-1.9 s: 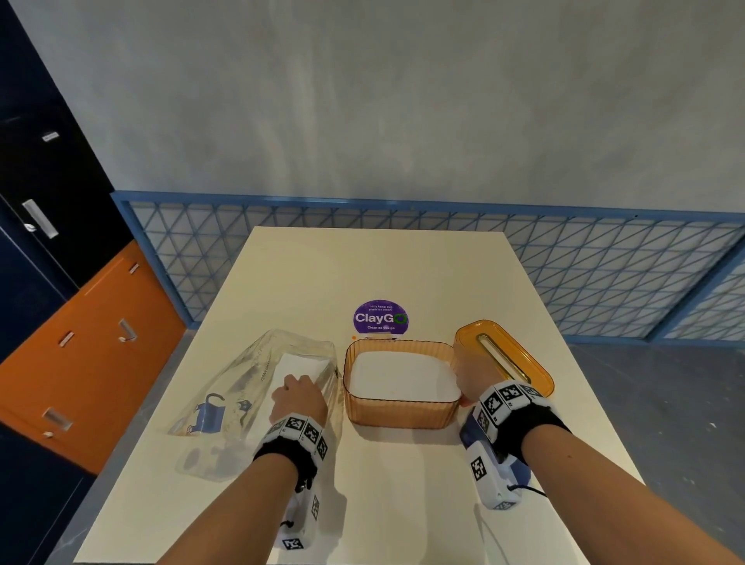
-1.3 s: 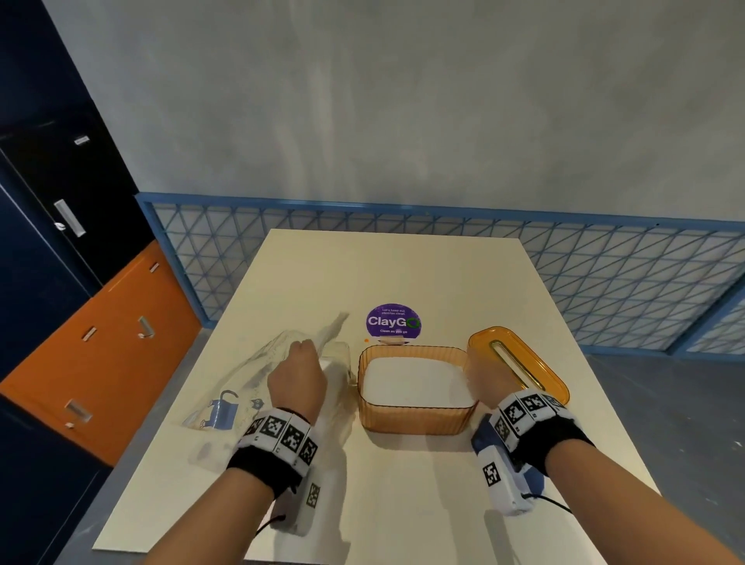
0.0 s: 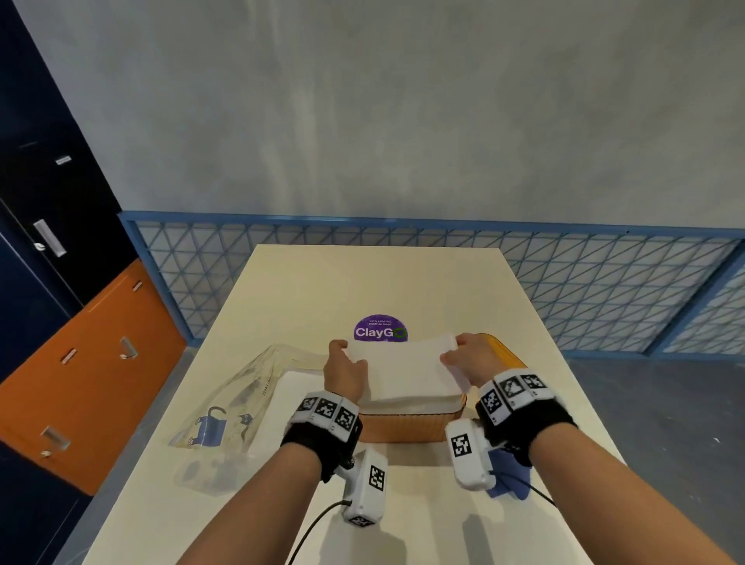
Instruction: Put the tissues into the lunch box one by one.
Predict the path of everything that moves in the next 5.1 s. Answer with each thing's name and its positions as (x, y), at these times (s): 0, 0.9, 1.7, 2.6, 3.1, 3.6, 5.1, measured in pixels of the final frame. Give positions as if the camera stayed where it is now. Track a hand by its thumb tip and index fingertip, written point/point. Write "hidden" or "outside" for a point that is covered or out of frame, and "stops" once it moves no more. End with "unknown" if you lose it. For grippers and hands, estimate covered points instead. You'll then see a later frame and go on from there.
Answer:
white tissue: (404, 370) (403, 381) (393, 387) stops
white tissue: (285, 408) (285, 408) (285, 408) (285, 408) (285, 408) (299, 378) (321, 325)
left hand: (360, 361)/(348, 346) (369, 409)/(390, 377) (309, 387)/(303, 375) (325, 418)/(297, 401) (322, 413)/(297, 402) (311, 409)/(302, 403) (310, 359)/(317, 340)
right hand: (444, 358)/(447, 352) (434, 411)/(413, 374) (454, 369)/(447, 343) (463, 384)/(458, 352) (463, 385)/(457, 352) (463, 385)/(457, 352) (416, 326)/(417, 336)

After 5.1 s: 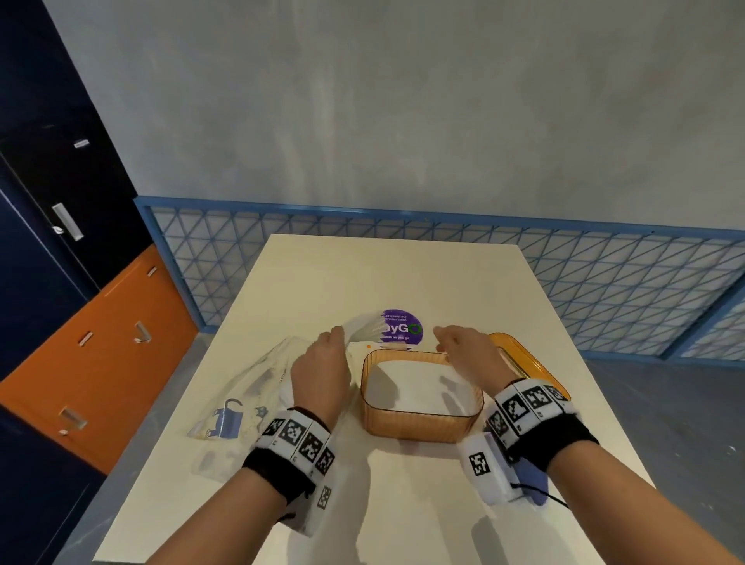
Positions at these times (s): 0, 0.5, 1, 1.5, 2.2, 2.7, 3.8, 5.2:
white tissue: (355, 327) (426, 335) (425, 370) (430, 365) (428, 381) (424, 385) (429, 391) (429, 391)
white tissue: hidden (306, 405) (306, 405) (306, 405) (306, 405) (306, 405) (317, 383) (346, 324)
left hand: (327, 355)/(335, 335) (394, 367)/(371, 327) (382, 358)/(381, 343) (378, 355)/(376, 337) (385, 372)/(396, 338) (375, 388)/(410, 371) (334, 407)/(315, 391) (325, 350)/(333, 325)
right hand: (437, 324)/(437, 335) (433, 327)/(423, 315) (453, 366)/(453, 349) (467, 364)/(467, 351) (461, 370)/(456, 340) (446, 402)/(430, 374) (480, 381)/(475, 367) (450, 329)/(455, 334)

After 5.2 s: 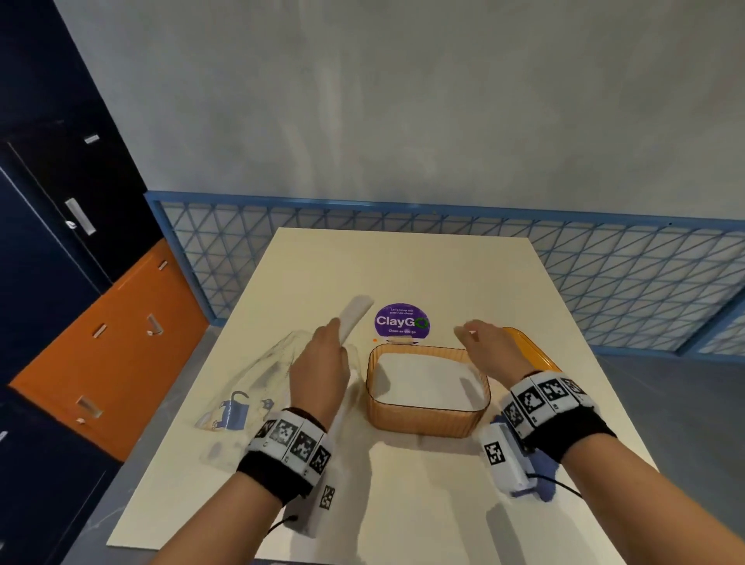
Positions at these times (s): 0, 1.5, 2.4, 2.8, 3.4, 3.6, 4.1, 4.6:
white tissue: (350, 318) (440, 357) (435, 378) (426, 382) stops
left hand: (330, 344)/(338, 319) (389, 349)/(389, 349) (402, 373)/(414, 347) (383, 389)/(409, 368) (385, 379)/(409, 353) (341, 349)/(345, 334) (347, 418)/(317, 391) (334, 398)/(321, 394)
right hand: (456, 324)/(461, 328) (473, 356)/(472, 341) (459, 367)/(455, 331) (450, 391)/(437, 367) (455, 395)/(438, 364) (464, 362)/(459, 339) (483, 372)/(480, 350) (483, 372)/(480, 350)

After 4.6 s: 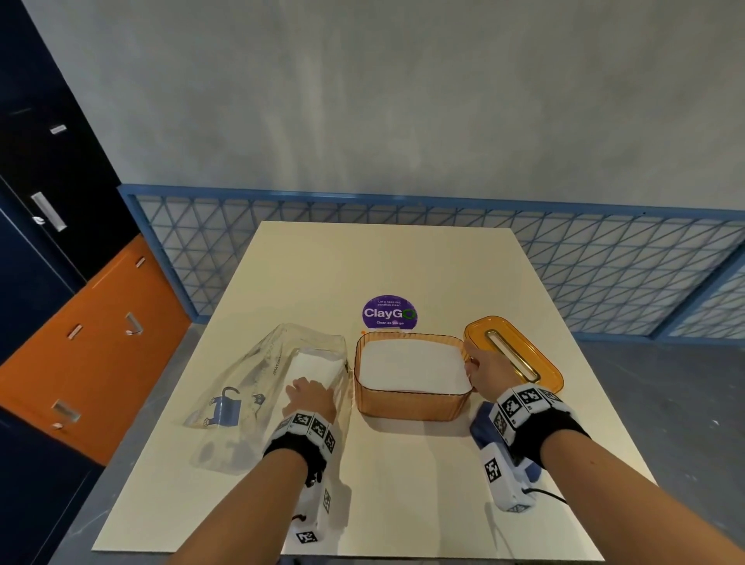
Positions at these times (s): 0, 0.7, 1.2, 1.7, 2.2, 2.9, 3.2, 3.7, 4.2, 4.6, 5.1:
white tissue: (312, 372) (306, 333) (417, 333) (398, 317) (417, 342) (421, 359) (424, 358) (416, 362) stops
white tissue: hidden hidden (301, 386) (301, 386) (301, 386) (301, 386) (301, 386) (301, 386) (301, 386) (301, 386) (313, 365)
left hand: (324, 391)/(311, 388) (293, 356)/(295, 351) (392, 364)/(408, 319) (372, 313)/(349, 287) (371, 344)/(366, 322) (373, 363)/(360, 319) (373, 353)/(388, 324) (376, 370)/(401, 355) (358, 355)/(365, 343) (333, 406)/(313, 391) (320, 407)/(311, 387)
right hand: (470, 360)/(467, 339) (462, 340)/(464, 323) (420, 310)/(415, 309) (433, 294)/(426, 286) (448, 340)/(447, 327) (454, 365)/(462, 353) (453, 358)/(451, 319) (432, 372)/(432, 352) (443, 374)/(429, 348) (471, 364)/(466, 338) (473, 362)/(468, 334)

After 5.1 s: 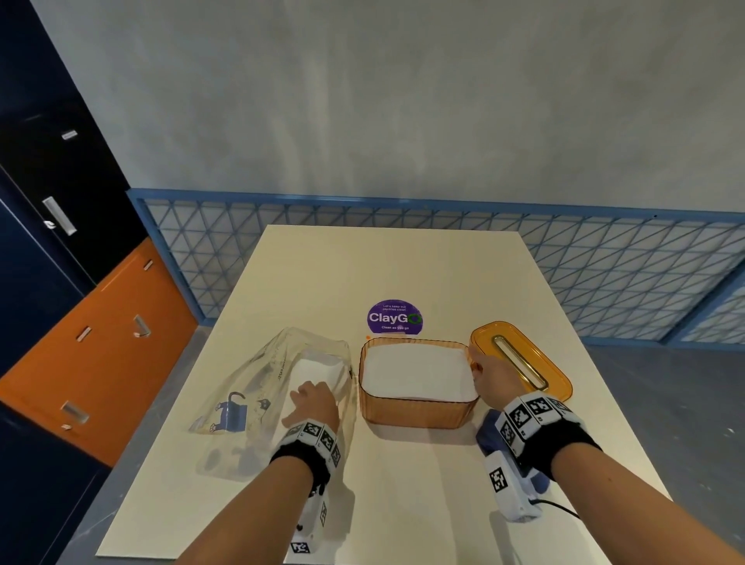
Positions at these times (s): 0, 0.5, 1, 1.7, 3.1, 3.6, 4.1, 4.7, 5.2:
white tissue: (315, 375) (313, 369) (315, 375) (315, 371) (416, 309) (435, 332) (435, 325) (434, 333) (433, 312)
left hand: (324, 413)/(316, 393) (311, 392)/(309, 377) (334, 404)/(325, 387) (322, 407)/(326, 378) (366, 339)/(337, 307) (378, 354)/(377, 336) (376, 352)/(372, 329) (377, 353)/(379, 336) (378, 329)/(377, 330)
right hand: (480, 369)/(474, 340) (479, 369)/(474, 339) (480, 370)/(473, 339) (480, 369)/(473, 339) (428, 302)/(421, 289) (446, 358)/(451, 339) (437, 359)/(439, 339) (460, 362)/(457, 342) (464, 335)/(461, 328)

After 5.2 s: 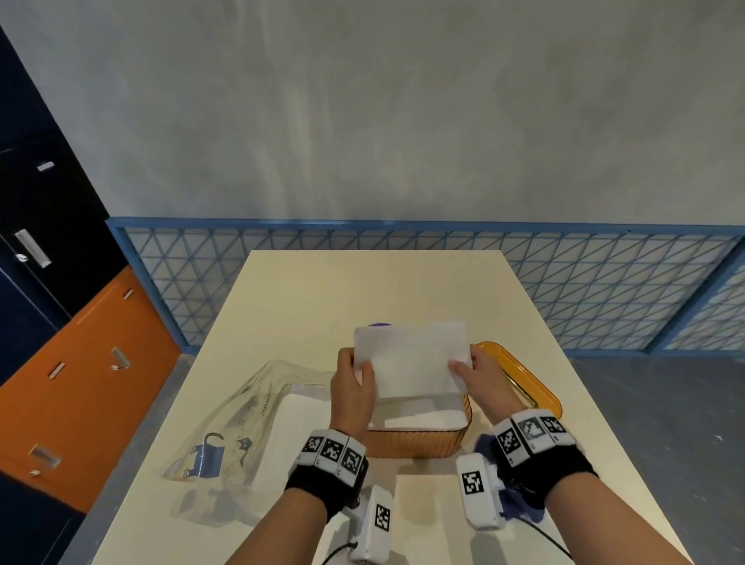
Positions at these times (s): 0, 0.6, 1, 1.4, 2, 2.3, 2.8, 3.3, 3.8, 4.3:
white tissue: (412, 360) (411, 396) (410, 398) (406, 399) (409, 397) (410, 399) (411, 398) (411, 400) (412, 400) (406, 398)
left hand: (364, 358)/(363, 360) (356, 388)/(356, 367) (393, 410)/(405, 386) (396, 413)/(399, 403) (404, 402)/(407, 398) (396, 397)/(397, 399) (408, 410)/(400, 408) (398, 400)/(399, 404) (399, 396)/(401, 396) (378, 375)/(376, 376)
right hand: (451, 360)/(448, 354) (448, 391)/(458, 383) (425, 385)/(415, 361) (420, 420)/(410, 392) (424, 414)/(420, 401) (430, 402)/(423, 394) (424, 421)/(425, 411) (431, 407)/(424, 409) (432, 402)/(427, 404) (422, 408)/(423, 402)

